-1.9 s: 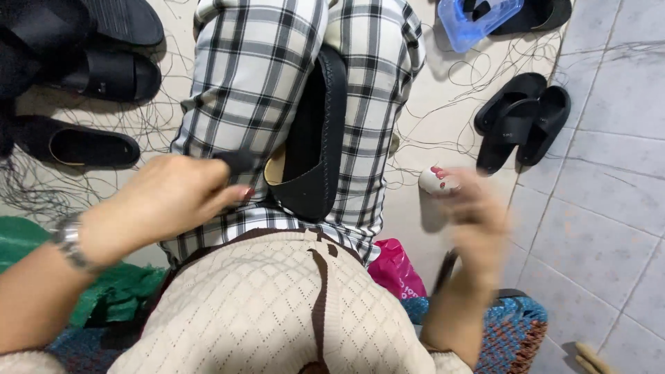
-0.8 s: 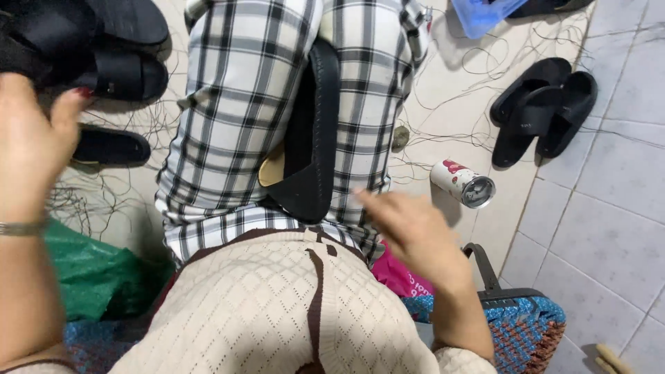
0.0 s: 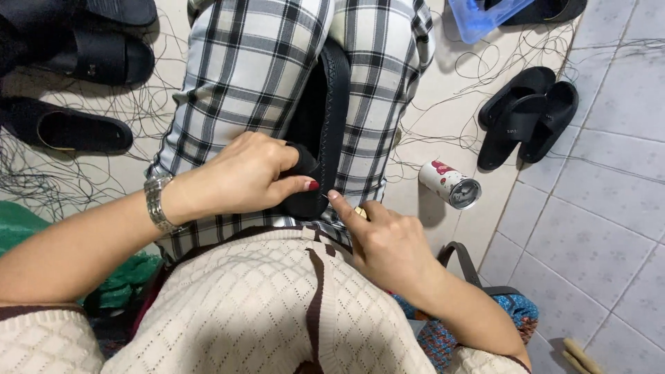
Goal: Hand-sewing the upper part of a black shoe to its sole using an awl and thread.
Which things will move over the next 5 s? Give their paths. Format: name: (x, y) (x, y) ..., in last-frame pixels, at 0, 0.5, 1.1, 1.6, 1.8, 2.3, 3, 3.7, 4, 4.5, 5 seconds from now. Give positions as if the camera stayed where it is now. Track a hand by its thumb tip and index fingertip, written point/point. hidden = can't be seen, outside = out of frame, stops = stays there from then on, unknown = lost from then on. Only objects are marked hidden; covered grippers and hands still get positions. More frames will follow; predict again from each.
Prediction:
black slide sandal with tan lining: (321, 133) (317, 131) (372, 179) (313, 129) (319, 131) (321, 147) (326, 132) (326, 130) (319, 134) stops
wooden-handled awl: (359, 212) (350, 206) (360, 211) (369, 216) (368, 215) (367, 211) (365, 207) (355, 206) (336, 204) hidden hidden
black sewing thread: hidden hidden hidden (299, 167) (296, 179) hidden hidden hidden hidden (296, 208) (302, 194)
left hand: (310, 185)/(275, 187) (313, 191)/(280, 189) (284, 250)/(260, 245) (273, 182)/(289, 173) (278, 176)/(281, 170) (279, 198)/(271, 196) (304, 185)/(283, 175) (312, 188)/(284, 190) (272, 179)/(280, 171) (266, 215)/(281, 208) (280, 187)/(281, 181)
right hand: (356, 222)/(331, 194) (339, 207)/(340, 180) (404, 182)/(478, 145) (329, 132)/(340, 56) (310, 193)/(305, 171) (363, 239)/(351, 207) (363, 221)/(340, 191) (353, 215)/(337, 199) (333, 205)/(331, 197) (316, 214)/(311, 189) (316, 204)/(316, 193)

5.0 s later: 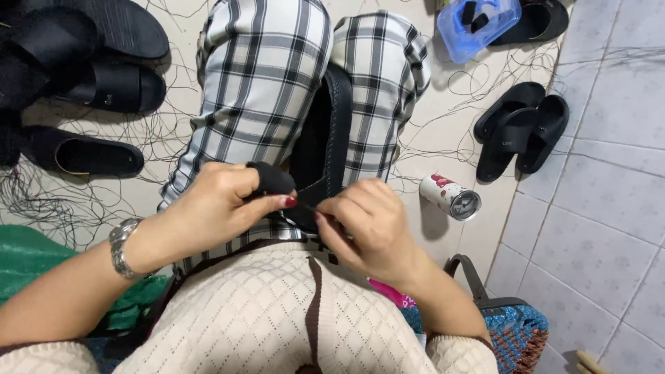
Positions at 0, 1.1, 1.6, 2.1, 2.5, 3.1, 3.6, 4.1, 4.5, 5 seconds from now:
wooden-handled awl: hidden (392, 245) (385, 235) (379, 225) (375, 219) (370, 219) (367, 215) (346, 204) hidden hidden
black sewing thread: (306, 206) (345, 225) (219, 139) (274, 191) (348, 201) hidden hidden hidden hidden (277, 213)
left hand: (285, 199)/(286, 194) (270, 175)/(284, 167) (147, 129)/(150, 122) (249, 195)/(243, 191) (278, 228)/(282, 204) (178, 102)/(164, 114) (309, 203)/(280, 205) (302, 191)/(267, 188) (297, 197)/(278, 201) (259, 212)/(247, 214)
right hand: (319, 215)/(319, 204) (367, 249)/(362, 250) (517, 204)/(517, 180) (477, 197)/(485, 189) (347, 208)/(351, 212) (359, 226)/(340, 198) (365, 225)/(341, 199) (350, 215)/(335, 202) (354, 235)/(336, 198) (353, 210)/(344, 182)

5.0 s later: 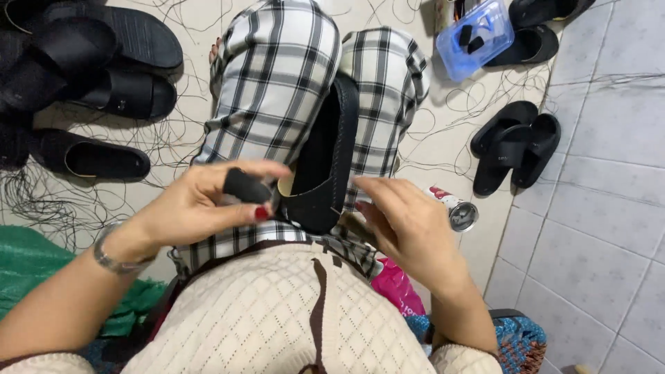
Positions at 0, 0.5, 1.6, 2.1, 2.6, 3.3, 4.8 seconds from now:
wooden-handled awl: hidden hidden (365, 221) (645, 268) (369, 227) (371, 216) (336, 213)
black sewing thread: (283, 211) (287, 189) (278, 171) (311, 192) (343, 213) hidden hidden
left hand: (265, 210)/(254, 212) (283, 188)/(274, 187) (252, 158)/(263, 152) (216, 147)/(220, 135) (283, 204)/(280, 187) (279, 174)/(260, 170) (306, 201)/(275, 200)
right hand: (355, 210)/(347, 182) (333, 232)/(330, 212) (380, 207)/(373, 192) (597, 224)/(600, 217) (344, 219)/(349, 217) (363, 226)/(343, 199) (346, 218)/(331, 205)

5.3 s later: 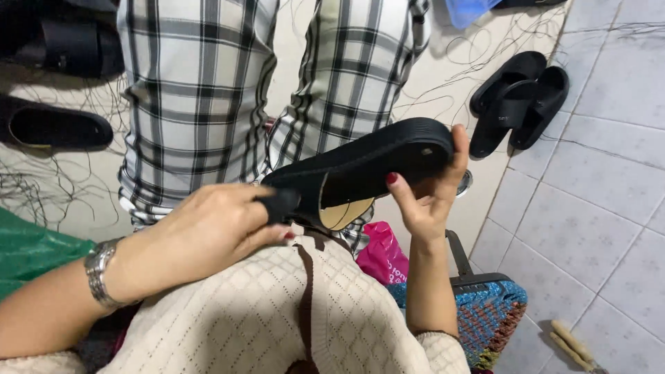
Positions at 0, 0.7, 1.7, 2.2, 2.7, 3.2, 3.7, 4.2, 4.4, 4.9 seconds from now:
black slide sandal with tan lining: (359, 171) (303, 133) (303, 133) (303, 133) (303, 133) (303, 133) (303, 133) (302, 129) stops
wooden-handled awl: hidden hidden (383, 217) (340, 206) (353, 205) (366, 203) (354, 196) (351, 200) (344, 195) (336, 194)
black sewing thread: hidden (287, 169) (337, 204) (267, 160) (303, 172) (339, 185) hidden hidden hidden hidden
left hand: (285, 229)/(273, 229) (264, 180)/(277, 169) (226, 147)/(239, 128) (250, 160)/(253, 150) (178, 149)/(173, 150) (275, 216)/(298, 173) (97, 102)/(74, 97) (292, 191)/(266, 197) (289, 186)/(273, 191) (272, 191)/(270, 194)
right hand: (392, 179)/(454, 128) (304, 154)/(298, 108) (353, 219)/(355, 205) (351, 196)/(336, 179) (646, 217)/outside (341, 192)/(342, 193) (344, 206)/(324, 183) (349, 211)/(324, 185) (340, 214)/(323, 181) (341, 207)/(320, 184)

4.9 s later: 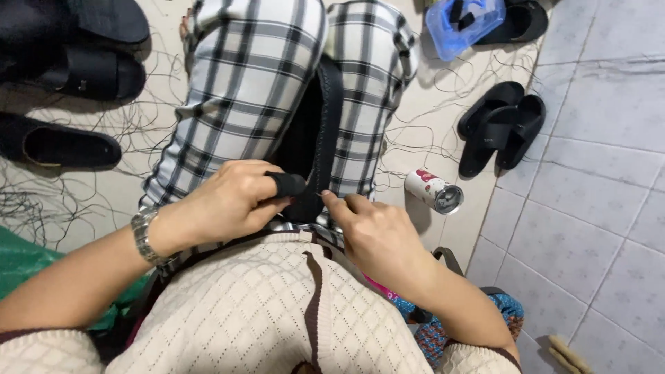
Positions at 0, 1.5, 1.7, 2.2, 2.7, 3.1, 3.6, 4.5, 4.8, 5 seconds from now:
wooden-handled awl: (341, 204) hidden hidden hidden (387, 223) (550, 224) (376, 221) (362, 208) (358, 210) (351, 207)
black sewing thread: hidden hidden (279, 179) (314, 195) (349, 212) hidden hidden hidden hidden hidden
left hand: (282, 200)/(279, 203) (274, 187)/(263, 187) (263, 177)/(255, 178) (263, 176)/(270, 174) (253, 176)/(261, 166) (78, 81)/(88, 65) (253, 233)/(238, 238) (237, 158)/(218, 152) (301, 198)/(273, 201) (302, 197)/(271, 199)
right hand: (346, 216)/(326, 195) (358, 244)/(337, 196) (337, 236)/(328, 196) (391, 248)/(382, 222) (379, 204)/(372, 200) (567, 202)/(582, 197) (389, 217)/(387, 188) (356, 214)/(335, 197) (357, 221)/(331, 194) (350, 218)/(327, 195)

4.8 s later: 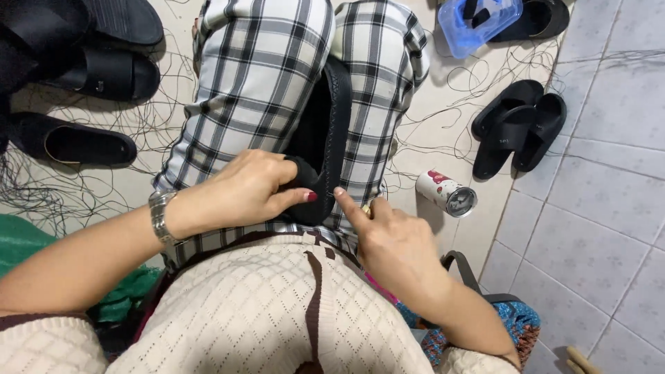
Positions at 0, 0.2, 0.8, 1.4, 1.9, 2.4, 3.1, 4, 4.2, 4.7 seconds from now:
black slide sandal with tan lining: (322, 142) (322, 141) (355, 165) (317, 144) (323, 130) (317, 143) (324, 145) stops
wooden-handled awl: (365, 210) (358, 206) (364, 207) (371, 207) hidden hidden (374, 221) (365, 219) (364, 219) (374, 204)
black sewing thread: hidden hidden hidden (315, 176) (305, 179) (318, 192) (335, 208) hidden hidden (282, 213)
left hand: (307, 196)/(279, 197) (309, 195)/(277, 196) (323, 224)/(311, 217) (281, 199)/(301, 185) (285, 184)/(286, 176) (285, 189)/(273, 193) (257, 159)/(275, 145) (231, 175)/(228, 173) (248, 220)/(227, 223) (271, 222)/(238, 234)
right hand: (364, 221)/(337, 193) (357, 218)/(333, 194) (373, 182)/(429, 130) (338, 128)/(367, 55) (311, 193)/(306, 167) (350, 216)/(335, 193) (353, 226)/(355, 216) (540, 213)/(557, 203) (364, 202)/(369, 188) (348, 193)/(348, 195)

